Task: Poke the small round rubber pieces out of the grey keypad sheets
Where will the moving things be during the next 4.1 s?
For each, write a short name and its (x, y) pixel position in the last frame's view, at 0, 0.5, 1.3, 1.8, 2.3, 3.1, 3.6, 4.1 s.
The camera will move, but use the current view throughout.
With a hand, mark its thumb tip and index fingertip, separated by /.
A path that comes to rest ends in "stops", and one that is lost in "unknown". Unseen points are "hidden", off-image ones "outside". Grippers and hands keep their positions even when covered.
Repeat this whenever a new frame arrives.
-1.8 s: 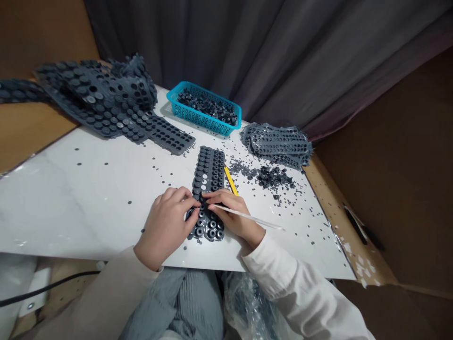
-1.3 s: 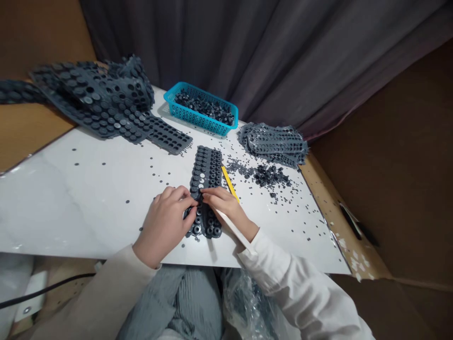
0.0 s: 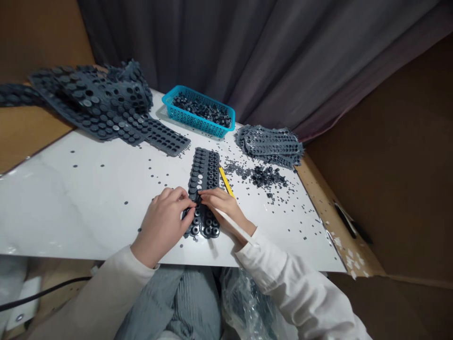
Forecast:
thin white poking stick: (236, 226) (244, 200) (232, 218) (256, 202) (242, 248) (233, 282) (236, 246) (242, 234)
left hand: (191, 206)/(194, 209) (191, 206)/(194, 208) (192, 207)/(194, 210) (181, 226)/(184, 222) (179, 241)/(186, 241) (180, 244)/(184, 244) (181, 244)/(188, 241) (179, 244)/(189, 236)
right hand: (205, 204)/(198, 205) (209, 195)/(207, 197) (206, 195)/(200, 198) (216, 196)/(215, 199) (201, 244)/(198, 241) (194, 245)/(189, 246) (204, 219)/(200, 218) (199, 241)/(196, 238)

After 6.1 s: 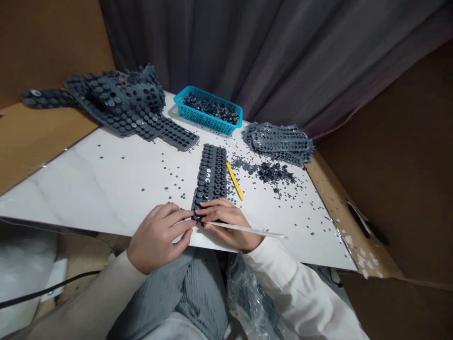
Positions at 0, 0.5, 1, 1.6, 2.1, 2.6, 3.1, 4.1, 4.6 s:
thin white poking stick: (247, 230) (246, 245) (241, 262) (250, 216) (245, 220) (244, 225) (236, 242) (238, 212) (242, 205)
right hand: (204, 228)/(204, 225) (203, 229)/(201, 229) (203, 224)/(200, 227) (213, 205)/(211, 206) (206, 216)/(203, 215) (205, 218)/(205, 217) (209, 203)/(204, 204) (208, 190)/(202, 190) (205, 202)/(205, 201)

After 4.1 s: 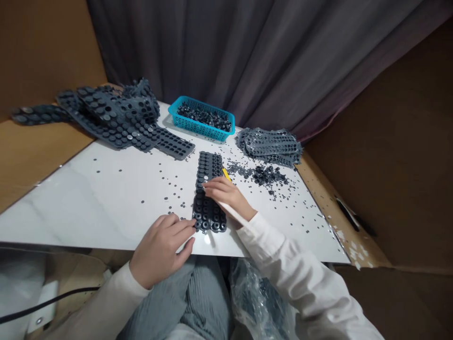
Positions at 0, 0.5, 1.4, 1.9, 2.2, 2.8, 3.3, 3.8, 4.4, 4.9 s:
thin white poking stick: (237, 217) (240, 210) (246, 192) (239, 202) (241, 201) (243, 207) (244, 210) (242, 219) (242, 199) (242, 204)
left hand: (191, 236)/(196, 235) (191, 236)/(195, 235) (188, 214)/(191, 216) (195, 207)/(197, 209) (196, 208)/(196, 211) (196, 207)/(196, 212) (197, 207)/(196, 212) (196, 207)/(196, 212) (196, 209)/(198, 208) (196, 208)/(197, 212)
right hand: (208, 198)/(202, 198) (206, 210)/(205, 209) (216, 188)/(215, 188) (208, 211)/(207, 211) (209, 208)/(207, 209) (210, 210)/(208, 210) (209, 212)/(208, 212) (208, 212)/(206, 214) (212, 206)/(211, 206) (210, 211)/(210, 211)

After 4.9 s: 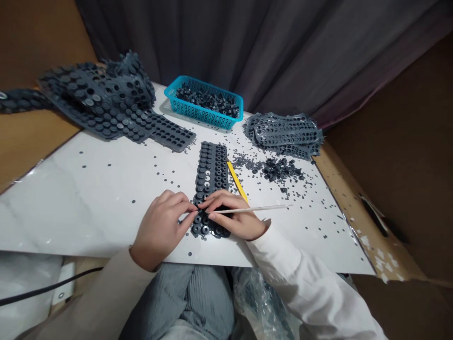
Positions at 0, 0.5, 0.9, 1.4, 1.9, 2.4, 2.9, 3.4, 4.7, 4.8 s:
thin white poking stick: (248, 209) (257, 210) (244, 204) (243, 210) (238, 227) (242, 206) (241, 204) (241, 194) (237, 187) (237, 188)
left hand: (194, 210)/(195, 214) (193, 209)/(195, 212) (200, 229)/(206, 225) stops
right hand: (209, 216)/(209, 215) (215, 209)/(213, 209) (209, 197)/(207, 195) (207, 204)/(204, 203) (205, 207)/(200, 204) (208, 198)/(205, 197) (208, 198)/(205, 196) (212, 182)/(208, 183) (207, 183)/(205, 183) (208, 183)/(205, 183)

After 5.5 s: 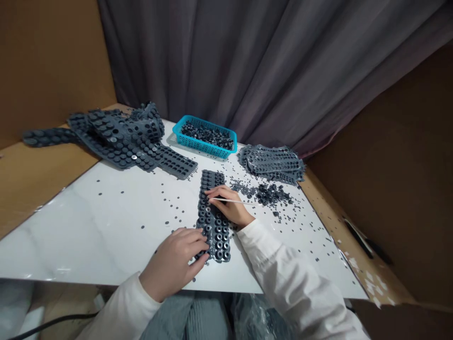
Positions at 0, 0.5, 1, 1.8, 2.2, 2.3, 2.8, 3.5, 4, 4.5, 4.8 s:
thin white poking stick: (234, 201) (230, 201) (236, 194) (236, 204) (234, 192) (234, 193) (234, 199) (235, 190) (235, 184) (234, 181) (232, 178)
left hand: (204, 252)/(210, 251) (204, 252)/(210, 251) (204, 253)/(212, 249) (203, 255)/(217, 245) stops
right hand: (210, 200)/(209, 201) (204, 194)/(201, 192) (216, 190)/(215, 190) (214, 194)/(210, 196) (217, 187)/(215, 187) (215, 190)/(215, 191) (217, 183)/(212, 184) (214, 183)/(211, 183) (215, 182)/(214, 183) (218, 173)/(215, 175) (216, 177)/(215, 178)

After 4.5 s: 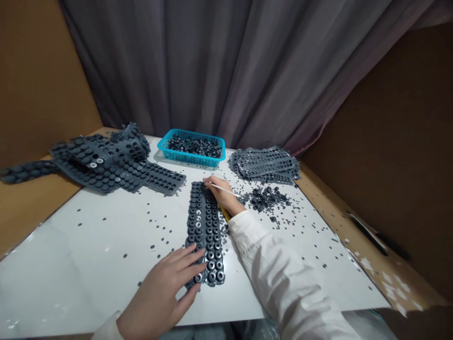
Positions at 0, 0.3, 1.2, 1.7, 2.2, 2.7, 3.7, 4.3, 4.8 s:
thin white poking stick: (224, 190) (221, 188) (219, 183) (220, 180) (221, 183) (221, 185) (222, 208) (222, 203) (219, 207)
right hand: (206, 184)/(204, 186) (203, 189)/(203, 190) (203, 184)/(202, 185) (203, 177)/(201, 179) (202, 184)/(202, 185) (204, 181)/(202, 182) (198, 209)/(198, 211) (200, 197)/(199, 199) (199, 199)/(195, 200)

